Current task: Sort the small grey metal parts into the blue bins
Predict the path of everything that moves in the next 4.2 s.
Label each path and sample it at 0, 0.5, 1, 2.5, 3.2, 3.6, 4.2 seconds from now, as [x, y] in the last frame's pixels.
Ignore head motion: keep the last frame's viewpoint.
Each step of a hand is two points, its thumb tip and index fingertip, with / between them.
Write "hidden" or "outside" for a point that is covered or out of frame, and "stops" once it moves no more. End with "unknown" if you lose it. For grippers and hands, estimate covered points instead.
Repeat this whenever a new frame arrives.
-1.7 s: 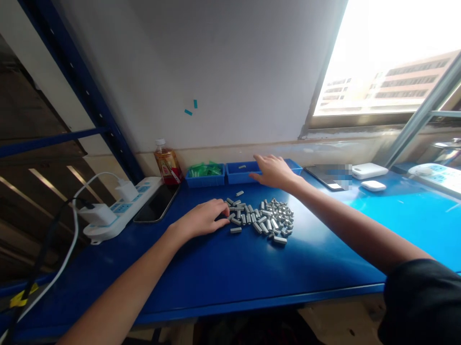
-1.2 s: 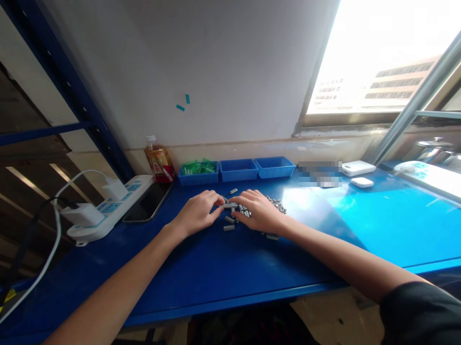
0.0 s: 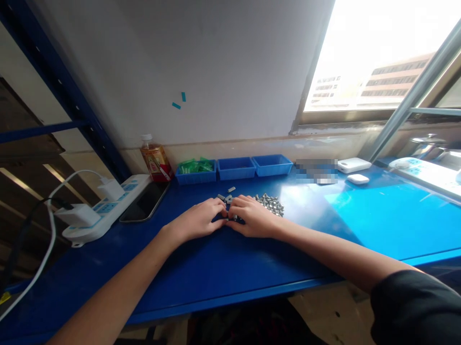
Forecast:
grey metal cylinder: hidden [229, 204] [244, 141] hidden hidden hidden hidden
grey metal cylinder: hidden hidden hidden [225, 207] [239, 155] hidden hidden
grey metal cylinder: hidden hidden hidden hidden hidden [223, 198] [243, 171]
left hand: [225, 221]/[227, 219] [229, 209]/[229, 214] [226, 221]/[226, 217] [226, 207]/[226, 207] [224, 199]/[224, 189] [219, 205]/[217, 205] [224, 198]/[224, 191]
right hand: [227, 222]/[231, 219] [231, 213]/[231, 209] [252, 147]/[253, 143] [239, 191]/[239, 183] [243, 159]/[241, 155] [249, 188]/[250, 180] [244, 176]/[242, 172]

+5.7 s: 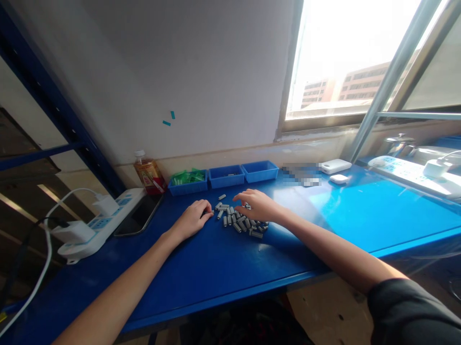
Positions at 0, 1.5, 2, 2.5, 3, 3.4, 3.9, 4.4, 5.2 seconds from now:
grey metal cylinder: hidden [220, 208] [219, 205] [220, 207] [220, 203] [229, 176] hidden hidden hidden
grey metal cylinder: hidden hidden hidden hidden hidden hidden [220, 207] [235, 161] hidden
left hand: [213, 213]/[210, 215] [219, 210]/[216, 199] [221, 215]/[221, 205] [221, 215]/[222, 207] [219, 212]/[219, 203] [219, 218]/[221, 210] [220, 209]/[218, 210] [221, 215]/[223, 199] [216, 205]/[213, 203]
right hand: [236, 208]/[234, 202] [227, 217]/[224, 208] [225, 220]/[223, 215] [227, 223]/[222, 215] [225, 209]/[225, 207] [237, 176]/[238, 170] [224, 212]/[221, 208] [238, 173]/[238, 170] [222, 208]/[221, 206]

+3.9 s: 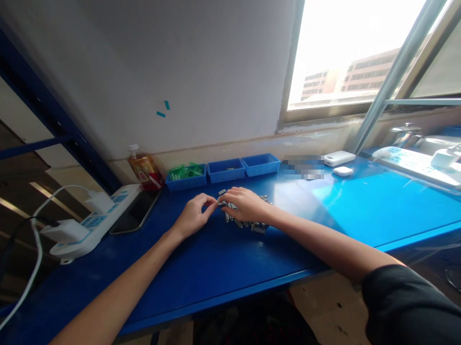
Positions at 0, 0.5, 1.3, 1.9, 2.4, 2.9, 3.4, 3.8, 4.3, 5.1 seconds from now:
grey metal cylinder: [220, 203] [235, 153] hidden hidden hidden hidden hidden hidden hidden hidden
grey metal cylinder: hidden hidden hidden [217, 206] [235, 153] hidden hidden hidden hidden hidden
grey metal cylinder: hidden hidden hidden [225, 201] [225, 201] [217, 208] [234, 129] hidden hidden hidden
left hand: [219, 205]/[217, 206] [220, 211]/[223, 194] [215, 201]/[212, 199] [219, 208]/[215, 209] [222, 209]/[224, 196] [216, 209]/[214, 209] [224, 211]/[223, 196] [230, 236]/[227, 196] [237, 206]/[236, 192] [233, 213]/[234, 201]
right hand: [223, 208]/[220, 204] [239, 166]/[238, 162] [221, 204]/[220, 202] [225, 204]/[225, 196] [234, 159]/[235, 159] [221, 210]/[223, 207] [230, 137]/[223, 132] [247, 198]/[244, 175] [238, 195]/[235, 201] [251, 196]/[243, 198]

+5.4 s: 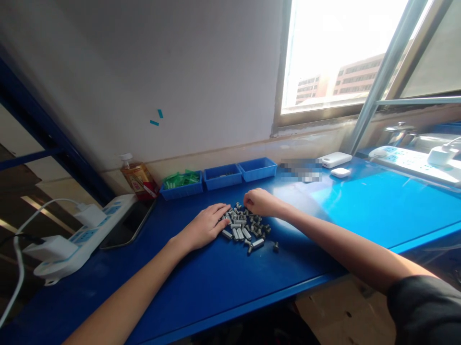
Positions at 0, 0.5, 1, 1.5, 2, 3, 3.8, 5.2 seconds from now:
left hand: [229, 221]/[231, 207] [229, 221]/[230, 208] [229, 221]/[232, 210] [229, 221]/[231, 210] [229, 221]/[232, 211] [229, 221]/[231, 211] [229, 221]/[231, 212] [229, 222]/[229, 218]
right hand: [250, 205]/[246, 209] [286, 130]/[278, 128] [241, 207]/[238, 209] [239, 207]/[233, 206] [234, 202]/[231, 206] [234, 192]/[236, 193] [229, 177]/[224, 177] [242, 195]/[234, 197]

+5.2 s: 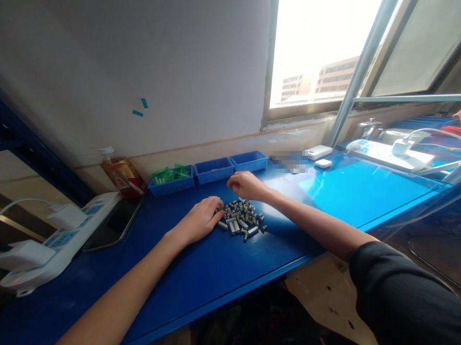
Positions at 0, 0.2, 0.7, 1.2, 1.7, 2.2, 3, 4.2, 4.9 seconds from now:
small grey metal part: [229, 187] [254, 123] hidden hidden hidden hidden hidden hidden hidden
right hand: [235, 187]/[228, 189] [260, 130]/[248, 123] [232, 205]/[228, 202] [242, 148]/[239, 140] [230, 205]/[228, 207] [244, 130]/[241, 130] [245, 133]/[245, 128] [230, 170]/[229, 172] [235, 207]/[232, 210]

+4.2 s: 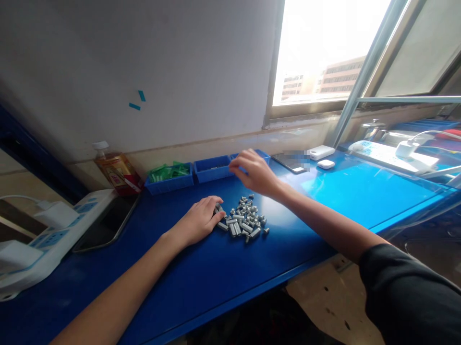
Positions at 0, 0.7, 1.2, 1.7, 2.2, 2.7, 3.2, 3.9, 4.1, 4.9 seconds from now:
small grey metal part: hidden hidden hidden hidden hidden hidden hidden hidden [206, 200] [220, 122]
left hand: [223, 212]/[223, 204] [227, 215]/[229, 215] [229, 220]/[234, 219] [223, 209]/[222, 212] [227, 206]/[232, 198] [211, 201]/[213, 199] [214, 207]/[216, 200] [208, 202]/[210, 190] [198, 202]/[202, 201] [200, 202]/[203, 200]
right hand: [231, 167]/[230, 170] [235, 207]/[233, 209] [233, 185]/[233, 184] [232, 200]/[229, 196] [244, 149]/[241, 146] [229, 206]/[230, 209] [231, 203]/[227, 203] [217, 202]/[214, 195] [208, 205]/[206, 200] [225, 122]/[212, 114]

